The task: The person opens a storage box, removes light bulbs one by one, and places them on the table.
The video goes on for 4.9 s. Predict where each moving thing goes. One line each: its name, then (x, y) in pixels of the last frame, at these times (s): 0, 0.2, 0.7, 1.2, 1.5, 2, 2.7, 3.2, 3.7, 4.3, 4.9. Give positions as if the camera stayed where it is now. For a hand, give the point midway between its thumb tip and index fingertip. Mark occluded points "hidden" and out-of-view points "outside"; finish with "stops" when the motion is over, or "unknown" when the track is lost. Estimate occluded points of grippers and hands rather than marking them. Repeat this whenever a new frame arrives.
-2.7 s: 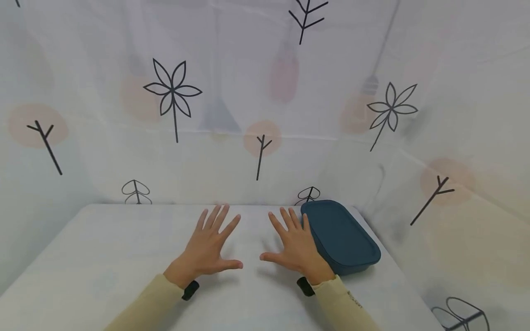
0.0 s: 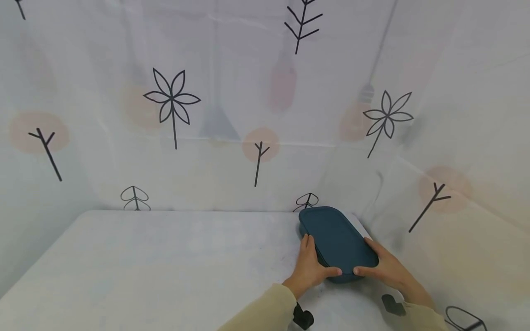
teal storage box: (326, 264) (326, 264) (319, 263) (319, 272) (314, 272) (304, 271) (290, 270) (279, 270) (267, 269) (254, 269) (243, 269)
teal box lid: (338, 240) (337, 240) (332, 238) (321, 236) (314, 236) (303, 235) (292, 234) (280, 233) (269, 232) (258, 231) (248, 232)
left hand: (334, 251) (333, 251) (328, 250) (312, 247) (305, 246) (294, 246) (280, 245) (269, 244) (256, 244) (243, 244) (232, 244)

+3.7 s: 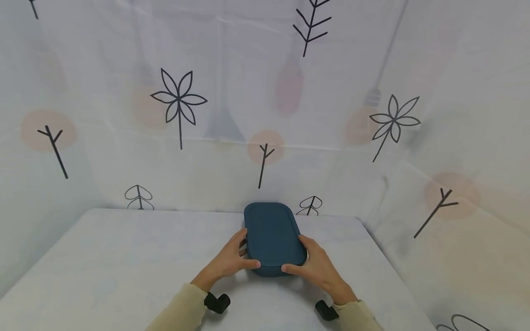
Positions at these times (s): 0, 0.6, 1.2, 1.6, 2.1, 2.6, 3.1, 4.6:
teal storage box: (271, 271) (258, 271) (246, 271) (241, 271) (246, 239) stops
teal box lid: (273, 234) (262, 233) (252, 233) (247, 233) (247, 233) (247, 232) (248, 229) (290, 227)
left hand: (259, 246) (247, 246) (236, 246) (232, 245) (232, 247) (232, 246) (233, 244) (277, 241)
right hand: (299, 250) (286, 249) (275, 249) (270, 249) (272, 247) (272, 246) (274, 244) (318, 244)

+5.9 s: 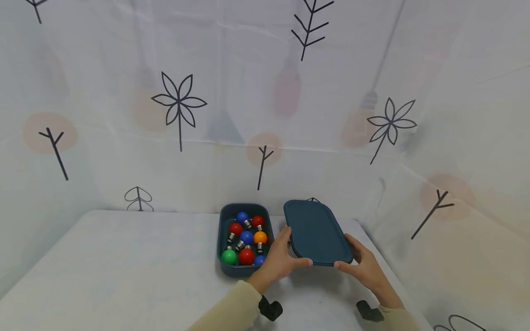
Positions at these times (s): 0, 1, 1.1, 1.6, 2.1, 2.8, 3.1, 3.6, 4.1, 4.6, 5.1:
teal box lid: (317, 232) (317, 244) (317, 244) (317, 248) stops
left hand: (308, 243) (312, 255) (311, 256) (311, 259) (312, 259) (315, 257) (312, 253) (293, 247) (266, 239) (258, 235) (258, 234)
right hand: (349, 248) (349, 257) (348, 257) (347, 261) (346, 262) (344, 256) (341, 254) (332, 254) (310, 252) (290, 251) (280, 249)

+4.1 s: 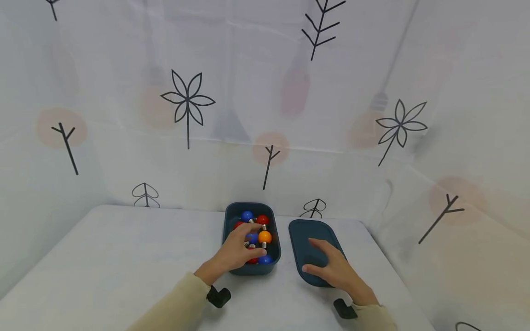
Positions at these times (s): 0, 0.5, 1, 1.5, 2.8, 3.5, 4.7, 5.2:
blue light bulb: (253, 238) (253, 238) (253, 238) (253, 238) (252, 232) (238, 218) (212, 228) (212, 232)
left hand: (271, 239) (262, 234) (263, 234) (265, 237) (263, 233) (248, 218) (221, 228) (222, 230)
right hand: (314, 254) (295, 251) (284, 249) (282, 249) stops

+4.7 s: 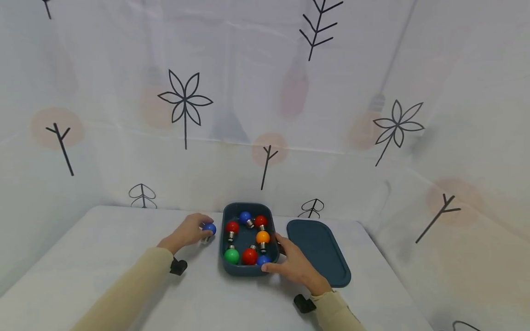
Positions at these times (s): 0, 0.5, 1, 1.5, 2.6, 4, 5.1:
left hand: (219, 229) (220, 231) (219, 229) (221, 228) (258, 245) stops

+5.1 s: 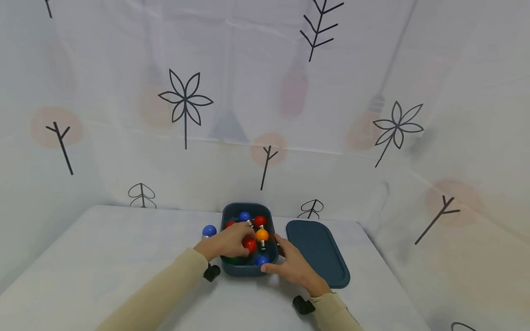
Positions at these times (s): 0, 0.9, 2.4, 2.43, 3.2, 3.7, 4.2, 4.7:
red light bulb: (249, 246) (233, 235) (192, 235) (192, 235) (192, 238) (193, 238) (194, 238) hidden
left hand: (260, 248) (244, 238) (203, 237) (203, 237) (203, 238) (203, 238) (204, 232) (226, 234)

